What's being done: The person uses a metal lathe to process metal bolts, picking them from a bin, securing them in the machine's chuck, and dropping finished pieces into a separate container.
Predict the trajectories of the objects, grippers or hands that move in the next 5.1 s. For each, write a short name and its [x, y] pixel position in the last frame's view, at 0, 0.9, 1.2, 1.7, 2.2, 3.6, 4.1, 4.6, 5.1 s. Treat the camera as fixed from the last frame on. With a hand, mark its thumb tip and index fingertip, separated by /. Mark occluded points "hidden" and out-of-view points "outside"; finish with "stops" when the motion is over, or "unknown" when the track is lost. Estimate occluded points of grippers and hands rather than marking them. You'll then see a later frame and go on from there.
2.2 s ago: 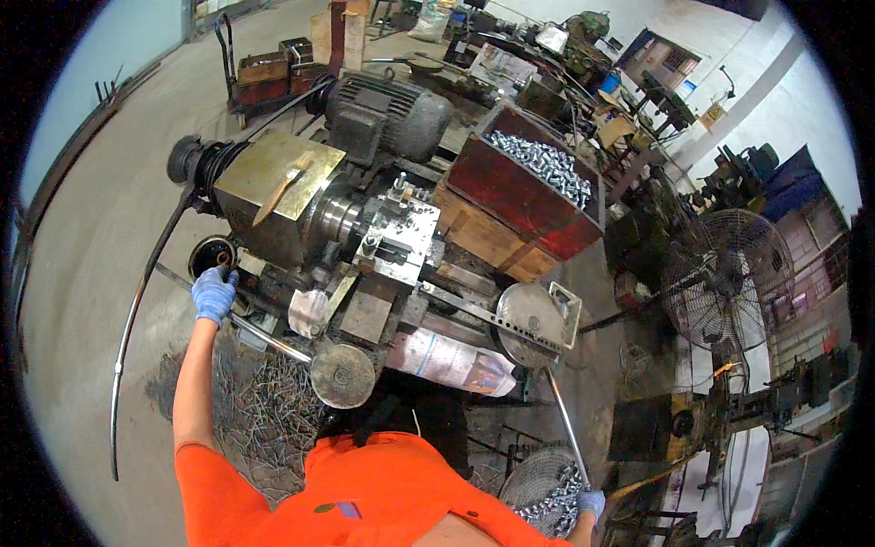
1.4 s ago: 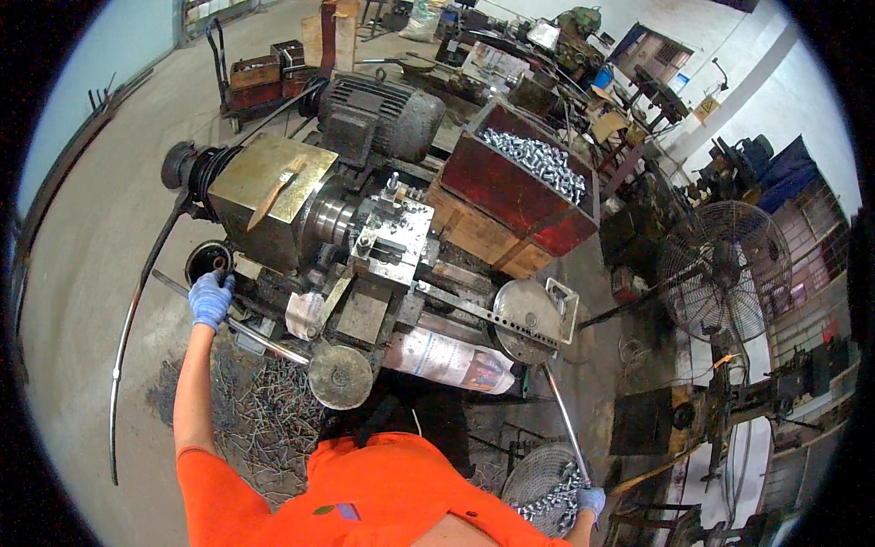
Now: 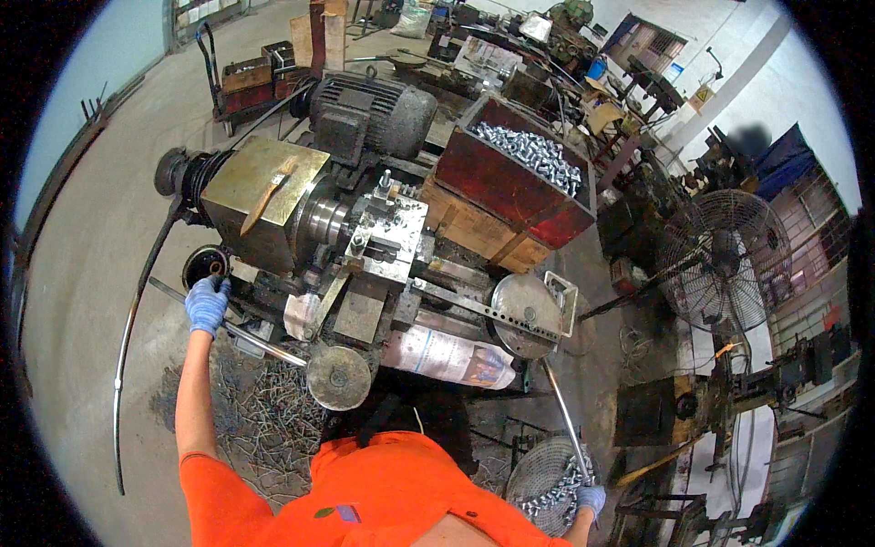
steel carriage feed lever: [566, 420] [560, 423] [558, 422] [556, 422] [556, 423] [602, 348] stops
left hand: [225, 282]/[217, 279] [223, 283]/[216, 281] [224, 281]/[218, 278] [223, 281]/[216, 279] [223, 281]/[217, 277] [175, 317]/[180, 319] [252, 344]/[244, 339] [240, 346]/[234, 342] [119, 339]/[117, 347]
right hand: [585, 485]/[590, 491] [578, 488]/[586, 490] [578, 493]/[585, 496] [576, 491]/[586, 495] [573, 494]/[580, 501] [562, 358]/[588, 347] [520, 410]/[531, 411] [535, 347]/[542, 349] [337, 252]/[351, 237]

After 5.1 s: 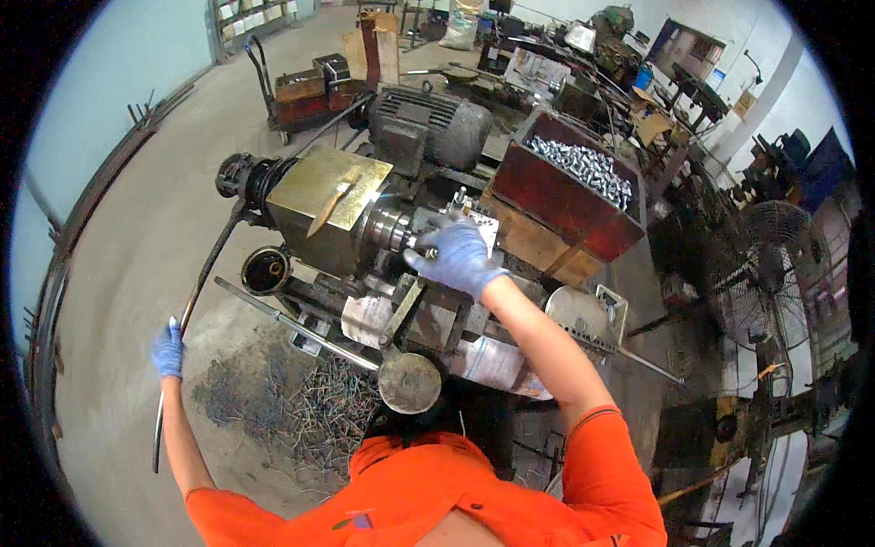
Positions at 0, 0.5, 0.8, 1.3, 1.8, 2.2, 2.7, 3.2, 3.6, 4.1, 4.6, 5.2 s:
long curved clamping lever: [185, 317] [221, 316] [242, 318] stops
small silver bolt: [412, 241] hidden hidden hidden [490, 237] [563, 222] [576, 464] hidden hidden hidden hidden hidden
left hand: [179, 323]/[175, 330] [250, 342]/[240, 326] [513, 432]/[511, 409] [544, 510]/[580, 488] [340, 334]/[343, 317] [341, 310]/[339, 303] [332, 290]/[319, 287] [339, 298]/[321, 294] [347, 303]/[334, 290] [327, 294]/[311, 285] stops
right hand: [410, 257]/[423, 244] [396, 251]/[420, 242] [393, 253]/[417, 242] [391, 253]/[415, 243] [480, 243]/[502, 248] [565, 222]/[576, 222] [584, 463]/[589, 467] [612, 515]/[616, 523] [614, 508]/[610, 517] [586, 498]/[587, 503] [598, 477]/[607, 481] [595, 525]/[590, 537]

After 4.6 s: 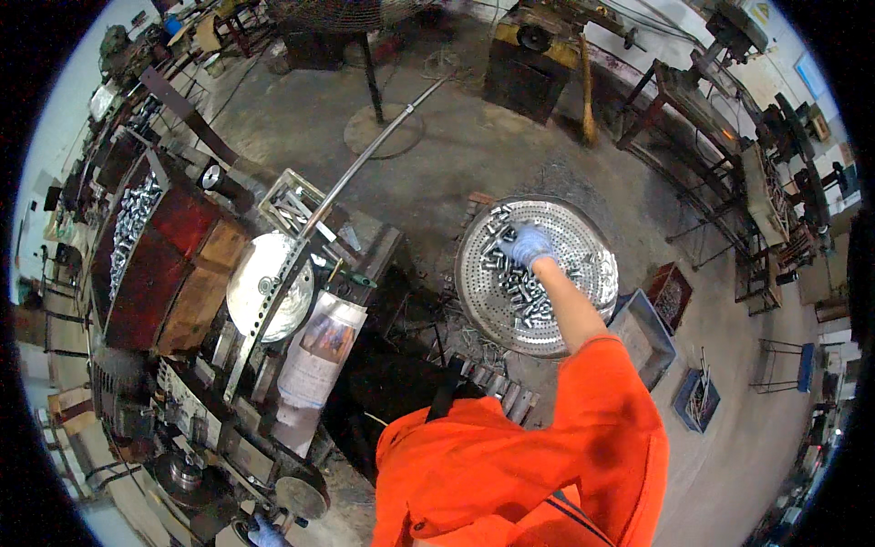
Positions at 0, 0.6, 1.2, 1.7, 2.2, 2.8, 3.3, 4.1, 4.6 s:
lathe carriage with steel tool block: [187, 408] [187, 408] [187, 408] [187, 408] [187, 408] [187, 408] [187, 408] [187, 408] [223, 355]
small silver bolt: hidden hidden [354, 314] [279, 423] [234, 499] [195, 456] stops
left hand: [255, 509]/[253, 516] [259, 512]/[256, 521] [221, 496]/[216, 482] [257, 453]/[262, 445] [238, 497]/[239, 476] outside outside [312, 511]/[315, 515] [303, 532]/[300, 534]
right hand: [502, 243]/[515, 225] [569, 253]/[585, 256] [382, 307]/[372, 314] [285, 485]/[265, 474] [263, 502]/[243, 490] [206, 465]/[194, 437] [211, 470]/[202, 444] [200, 422]/[196, 408] [345, 191]/[350, 167]

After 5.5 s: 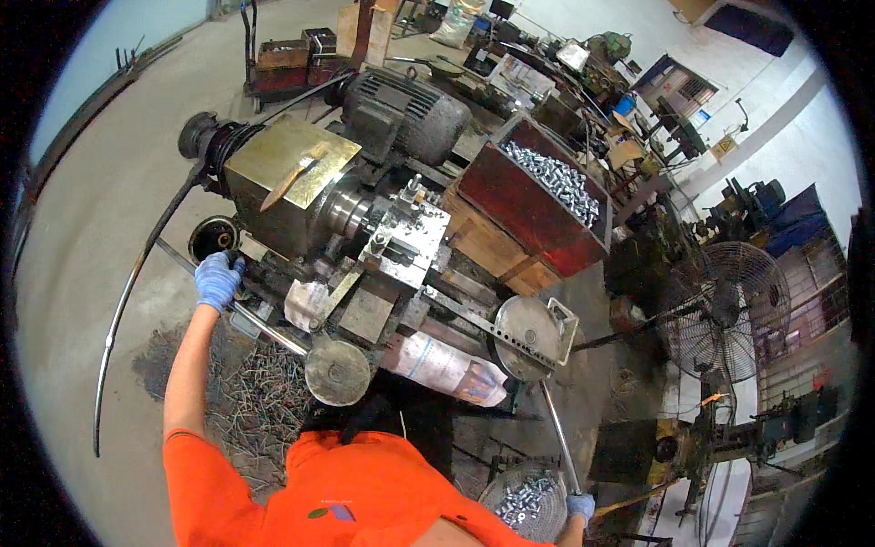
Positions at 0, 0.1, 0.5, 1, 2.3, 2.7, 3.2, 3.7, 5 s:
steel carriage feed lever: [559, 435] [559, 438] [556, 438] [555, 438] [544, 444] stops
right hand: [572, 494]/[579, 499] [569, 496]/[575, 502] [566, 499]/[571, 505] [564, 500]/[569, 506] [555, 509]/[562, 513] [552, 508]/[558, 513] [549, 512]/[558, 516] [546, 513]/[554, 518] [539, 515]/[550, 521]

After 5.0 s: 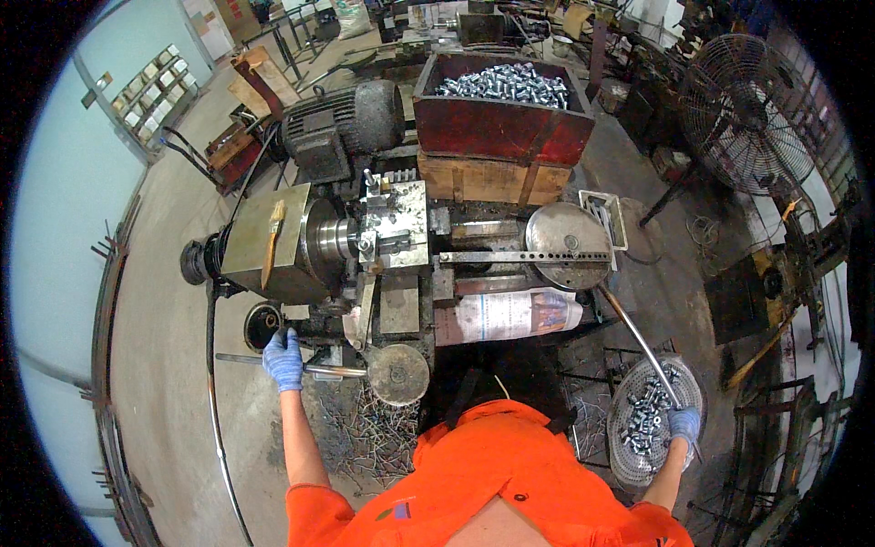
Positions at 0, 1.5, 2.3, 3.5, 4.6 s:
long curved clamping lever: [213, 408] [213, 408] [213, 408] [237, 387] [229, 415]
steel carriage feed lever: [644, 345] [661, 242] stops
wooden-handled brush: [272, 241] [272, 241] [272, 241] [272, 241] [357, 257]
small silver bolt: hidden [367, 240] [367, 240] [373, 214] [570, 311]
left hand: [291, 331]/[288, 331] [282, 374]/[279, 376] [325, 377]/[318, 378] [248, 402]/[231, 399] [360, 268]/[358, 260]
right hand: [672, 413]/[686, 414] [625, 302]/[645, 284] [556, 260]/[568, 252] [352, 215]/[382, 203] [554, 320]/[556, 309]

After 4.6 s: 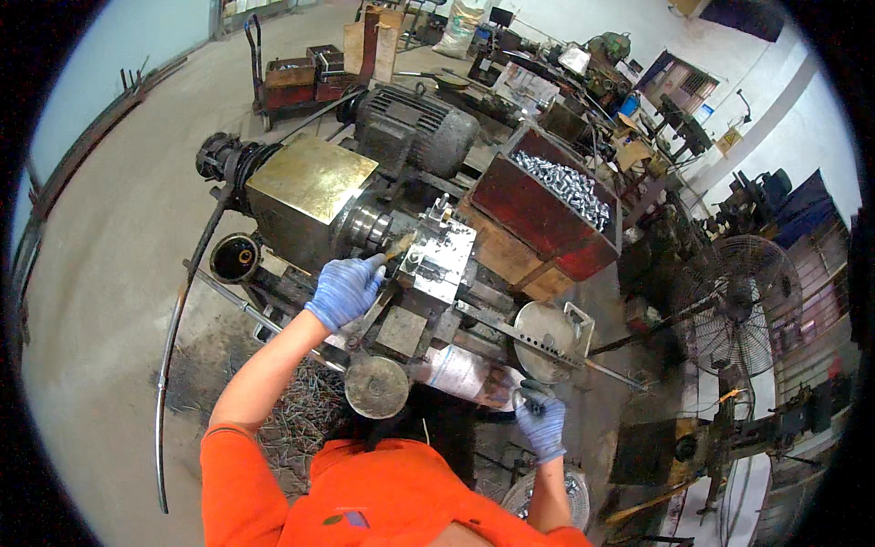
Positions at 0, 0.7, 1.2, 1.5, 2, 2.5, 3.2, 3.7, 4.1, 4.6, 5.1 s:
long curved clamping lever: [171, 328] hidden hidden hidden hidden [181, 300] [183, 312] [176, 331] [170, 341] [146, 283] [141, 303]
wooden-handled brush: [383, 257] [314, 185] stops
small silver bolt: [521, 397] [555, 462] hidden hidden hidden hidden hidden hidden hidden hidden hidden
small silver bolt: hidden hidden hidden [525, 539] [535, 486] [546, 382] [383, 240] stops
left hand: [383, 270]/[382, 261] [278, 201]/[274, 180] [237, 225]/[237, 228] [228, 228]/[228, 236] [209, 245]/[207, 249] [195, 266]/[192, 258] [144, 344]/[140, 337] [155, 367]/[151, 363] [170, 373]/[161, 373] [121, 314]/[119, 309] [242, 329]/[232, 319]
right hand: [515, 398]/[520, 390] [565, 458]/[568, 467] [542, 538]/outside [528, 542]/outside [533, 536]/[538, 538] [541, 388]/[550, 377] [367, 249]/[392, 241] [372, 215]/[397, 230] [365, 205]/[382, 221] [372, 216]/[390, 225] [525, 292]/[530, 294]

